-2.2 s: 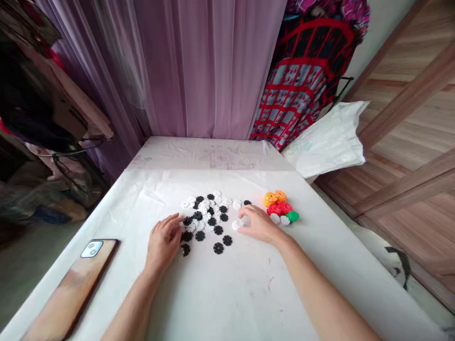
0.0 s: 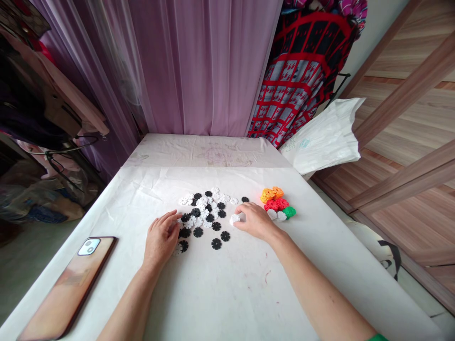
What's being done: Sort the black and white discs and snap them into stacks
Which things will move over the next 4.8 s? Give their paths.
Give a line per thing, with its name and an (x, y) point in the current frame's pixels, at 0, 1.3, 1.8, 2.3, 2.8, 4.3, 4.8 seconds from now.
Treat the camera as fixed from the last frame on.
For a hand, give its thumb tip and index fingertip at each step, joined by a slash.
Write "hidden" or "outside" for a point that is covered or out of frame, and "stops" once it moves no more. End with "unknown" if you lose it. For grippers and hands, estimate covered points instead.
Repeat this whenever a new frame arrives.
white plastic disc: (234, 201) (235, 218) hidden hidden hidden hidden hidden
white plastic disc: (225, 199) (225, 199) (228, 198) (236, 208) (235, 219) hidden hidden
white plastic disc: hidden hidden hidden (223, 197) (223, 197) (239, 217) hidden
right hand: (236, 223)/(235, 216) (236, 222)/(234, 217) (229, 203)/(227, 195) (235, 214)/(234, 209) (235, 225)/(230, 212) (239, 221)/(237, 216) (235, 212)/(230, 207)

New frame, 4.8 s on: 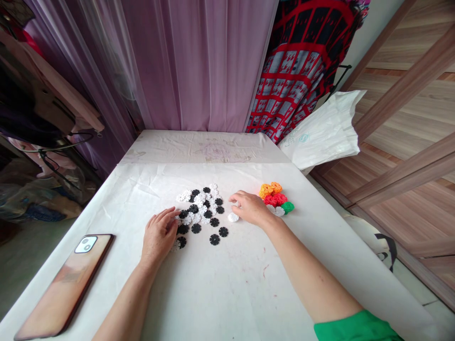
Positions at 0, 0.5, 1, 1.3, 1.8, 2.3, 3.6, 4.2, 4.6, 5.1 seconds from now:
white plastic disc: hidden hidden (218, 200) (220, 198) (235, 212) hidden hidden hidden hidden hidden
white plastic disc: hidden hidden hidden hidden hidden hidden hidden (215, 208) (214, 207) (232, 207)
black plastic disc: (219, 202) (219, 202) (227, 198) stops
right hand: (234, 208)/(228, 204) (229, 201)/(225, 203) (224, 202)/(221, 199) (219, 203)/(217, 197) (237, 218)/(235, 212) (245, 227)/(243, 229) (225, 216)/(220, 210) (219, 212)/(216, 208) (215, 214)/(213, 207) (232, 211)/(229, 205)

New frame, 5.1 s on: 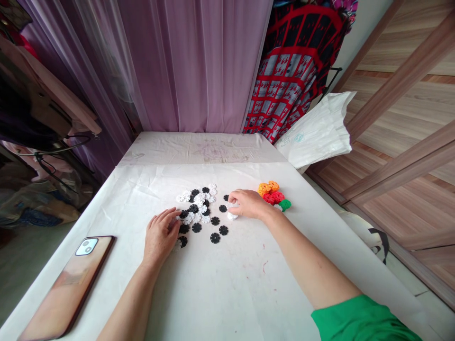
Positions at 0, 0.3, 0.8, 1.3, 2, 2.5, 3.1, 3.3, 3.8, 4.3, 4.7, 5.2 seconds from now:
white plastic disc: hidden hidden hidden (206, 206) (235, 207) (233, 210) (233, 212) (233, 211) hidden hidden hidden hidden
white plastic disc: hidden hidden hidden hidden hidden hidden hidden hidden hidden (222, 198) (224, 197) (234, 209)
right hand: (231, 209)/(229, 204) (235, 217)/(232, 210) (246, 216)/(238, 219) (208, 211)/(207, 209) (234, 212)/(232, 206) (234, 218)/(229, 205) (234, 217)/(230, 211) (233, 217)/(230, 209) (202, 208)/(193, 204) (231, 196)/(224, 193) (226, 201)/(220, 196) (237, 215)/(231, 208)

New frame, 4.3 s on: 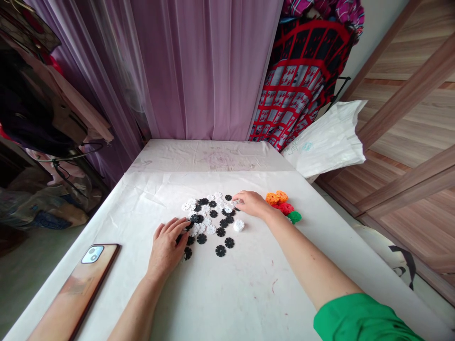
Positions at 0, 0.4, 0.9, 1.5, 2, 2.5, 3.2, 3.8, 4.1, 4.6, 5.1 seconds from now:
stack of white discs: (239, 225) (239, 225) (239, 225) (239, 225) (239, 225) (239, 225) (239, 225) (239, 225) (239, 225) (240, 223) (247, 219)
white plastic disc: (228, 207) (230, 206) (240, 219) hidden hidden hidden hidden hidden hidden hidden hidden
white plastic disc: hidden hidden hidden (240, 202) (238, 203) (242, 219) hidden hidden hidden hidden hidden
right hand: (238, 205)/(230, 202) (232, 211)/(225, 205) (243, 226)/(237, 218) (239, 207)/(235, 203) (237, 209)/(236, 202) (240, 227)/(238, 219) (249, 243)/(242, 240) (259, 241)/(254, 242) (257, 237)/(256, 220) (240, 226)/(244, 210) (247, 222)/(251, 209)

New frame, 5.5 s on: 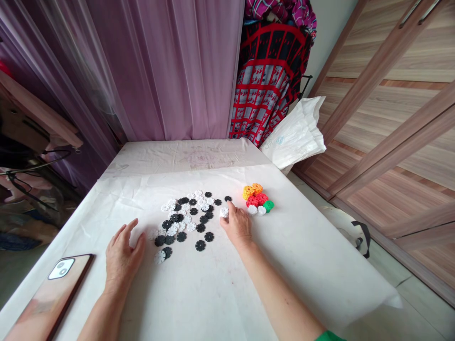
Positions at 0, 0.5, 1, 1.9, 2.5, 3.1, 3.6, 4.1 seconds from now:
stack of white discs: (224, 212) (228, 208) (228, 210) (231, 206) (241, 205) stops
left hand: (140, 237)/(137, 221) (143, 233)/(140, 221) (143, 233)/(140, 221) (142, 232)/(139, 222) (143, 232)/(138, 222) (143, 233)/(139, 222) (143, 233)/(139, 222) (148, 233)/(150, 226)
right hand: (226, 216)/(227, 203) (230, 213)/(233, 202) (225, 223)/(222, 222) (229, 216)/(226, 214) (238, 214)/(236, 215) (237, 213)/(238, 209) (238, 214)/(238, 212) (202, 212)/(201, 200)

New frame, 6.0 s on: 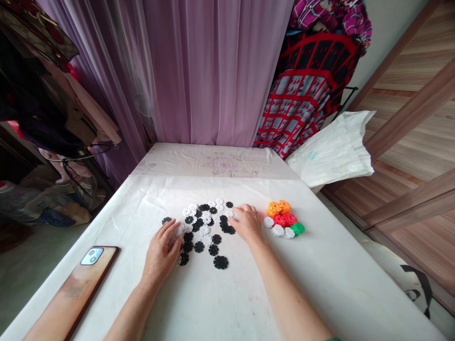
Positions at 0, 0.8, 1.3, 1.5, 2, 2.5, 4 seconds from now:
white plastic disc: (230, 214) (239, 225) stops
white plastic disc: hidden hidden hidden hidden (221, 207) (251, 225) hidden
right hand: (232, 217)/(231, 212) (240, 227)/(239, 222) (239, 226)/(238, 221) (223, 227)/(222, 216) (217, 222)/(216, 219) (245, 224)/(246, 220) (272, 225)/(264, 219)

